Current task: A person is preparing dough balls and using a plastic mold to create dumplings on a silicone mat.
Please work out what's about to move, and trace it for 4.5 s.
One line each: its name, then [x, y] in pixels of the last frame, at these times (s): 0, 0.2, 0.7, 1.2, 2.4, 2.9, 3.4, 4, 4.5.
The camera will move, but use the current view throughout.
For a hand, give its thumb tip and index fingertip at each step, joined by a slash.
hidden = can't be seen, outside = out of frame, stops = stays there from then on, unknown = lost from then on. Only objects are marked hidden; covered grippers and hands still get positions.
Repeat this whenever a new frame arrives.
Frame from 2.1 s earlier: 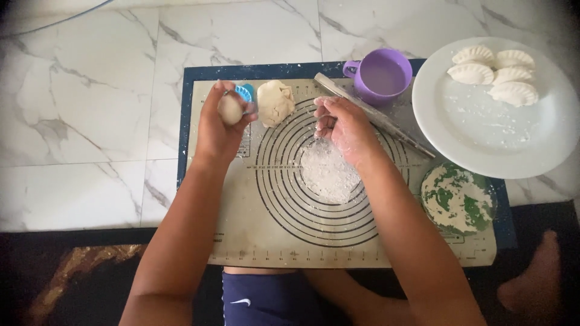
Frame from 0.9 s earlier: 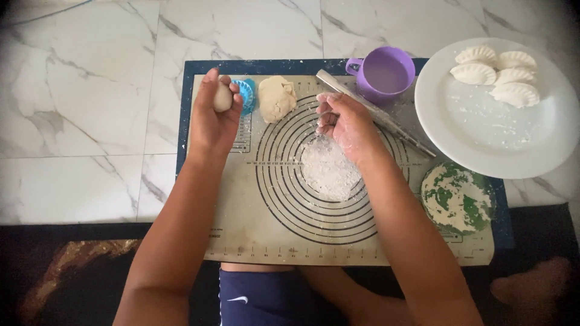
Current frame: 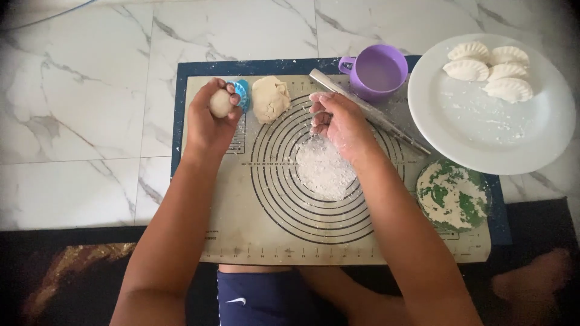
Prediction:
small smooth dough ball: [220, 103] [215, 113] [232, 112] [241, 104] [291, 125] [293, 127] [292, 127] [293, 121] [298, 122]
left hand: [211, 79]/[219, 83] [196, 75]/[211, 104] [227, 88]/[236, 87] [232, 85]/[243, 87] [291, 137]/[293, 102] [295, 135]/[285, 111] [297, 132]/[278, 114] [291, 124]/[283, 109] [300, 129]/[289, 113]
right hand: [320, 95]/[315, 96] [321, 94]/[315, 96] [321, 96]/[315, 97] [321, 96]/[314, 97] [287, 143]/[289, 105] [287, 139]/[298, 113] [284, 142]/[297, 111] [298, 122]/[299, 109] [299, 122]/[299, 118]

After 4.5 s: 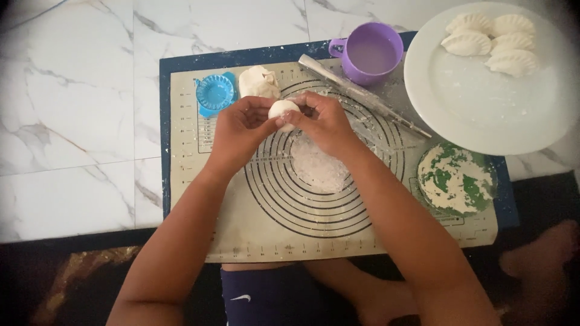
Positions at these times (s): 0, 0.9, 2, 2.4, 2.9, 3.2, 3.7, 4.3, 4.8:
small smooth dough ball: [284, 114] [324, 94] [316, 97] [326, 101] [323, 105] [332, 118] [327, 93] [334, 115] [334, 102]
left hand: [286, 122]/[274, 105] [261, 102]/[257, 86] [258, 100]/[259, 94] [255, 100]/[256, 93] stops
right hand: [285, 114]/[286, 110] [322, 81]/[323, 80] [322, 80]/[309, 76] [326, 80]/[318, 85] [310, 97]/[310, 84] [321, 81]/[327, 105] [331, 72]/[326, 71] [334, 72]/[333, 102] [337, 67]/[330, 86]

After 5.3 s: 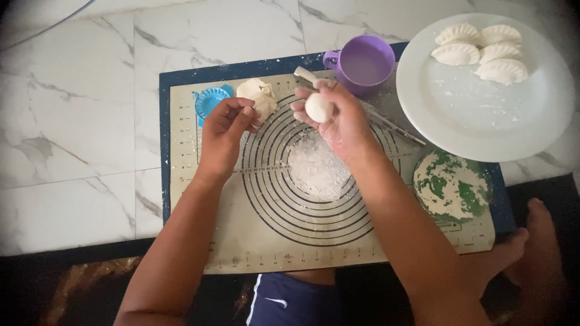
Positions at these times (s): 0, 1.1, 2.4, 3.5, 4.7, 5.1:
small smooth dough ball: [319, 108] [330, 128] [333, 134] [313, 115] [333, 125] [329, 125]
right hand: [324, 82]/[319, 86] [331, 83]/[325, 112] [331, 80]/[332, 117] [318, 89]/[313, 79] [332, 80]/[330, 112] [330, 79]/[326, 113]

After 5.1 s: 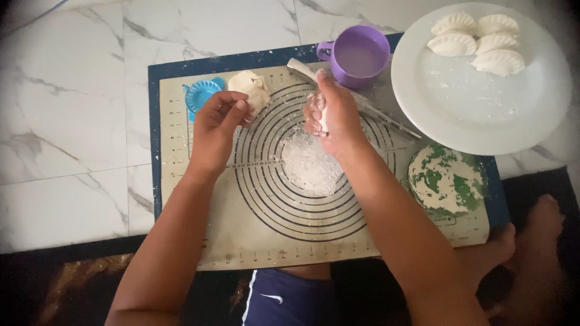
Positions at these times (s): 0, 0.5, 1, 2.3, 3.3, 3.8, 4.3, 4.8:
small smooth dough ball: [324, 118] [305, 105] [324, 113] [316, 112] [326, 119] [324, 112] [306, 109] [327, 114]
left hand: [242, 102]/[245, 98] [243, 104]/[246, 99] [240, 104]/[245, 100] [241, 105]/[245, 100] [240, 103]/[244, 99] [234, 103]/[239, 98] [235, 103]/[239, 99] [231, 99]/[236, 93]
right hand: [324, 69]/[320, 105] [300, 91]/[293, 91] [314, 78]/[315, 102] [306, 93]/[313, 99] [315, 82]/[325, 106] [324, 77]/[320, 98] [313, 88]/[306, 88] [321, 80]/[324, 104]

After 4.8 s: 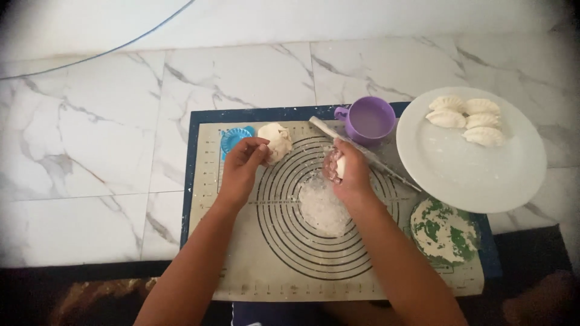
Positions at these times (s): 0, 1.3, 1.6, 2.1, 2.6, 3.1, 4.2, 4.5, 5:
small smooth dough ball: [341, 167] [348, 160] [341, 162] [338, 155] [332, 161] [339, 164] [340, 176] [323, 162] [315, 169]
left hand: [264, 147]/[268, 142] [277, 157]/[276, 144] [282, 161]/[285, 150] [290, 163]/[293, 156] [295, 165]/[298, 160] [294, 163]/[297, 160] [293, 163]/[297, 161] [293, 163]/[297, 161] [318, 191]/[310, 159]
right hand: [338, 139]/[340, 159] [353, 137]/[343, 151] [346, 137]/[337, 153] [339, 137]/[337, 137] [337, 140]/[327, 144] [344, 139]/[335, 155] [357, 137]/[342, 168] [327, 146]/[322, 147] [343, 136]/[303, 150]

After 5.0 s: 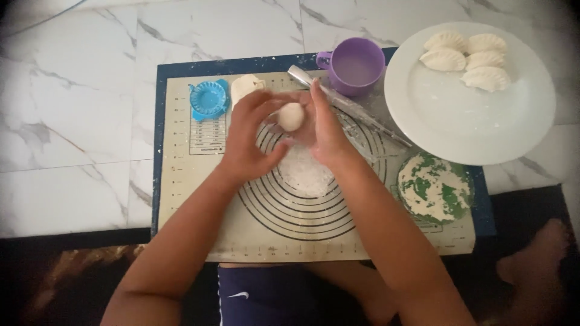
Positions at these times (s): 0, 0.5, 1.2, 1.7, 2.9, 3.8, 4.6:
small smooth dough ball: [290, 117] [230, 109] [228, 111] [229, 112] [215, 120] [225, 117] [235, 113]
left hand: [291, 139]/[278, 103] [242, 99]/[234, 92] [222, 89]/[233, 90] [224, 89]/[222, 81] [189, 84]/[208, 114] [224, 96]/[225, 79] [229, 97]/[229, 82]
right hand: [318, 76]/[276, 96] [324, 74]/[298, 78] [312, 86]/[299, 88] stops

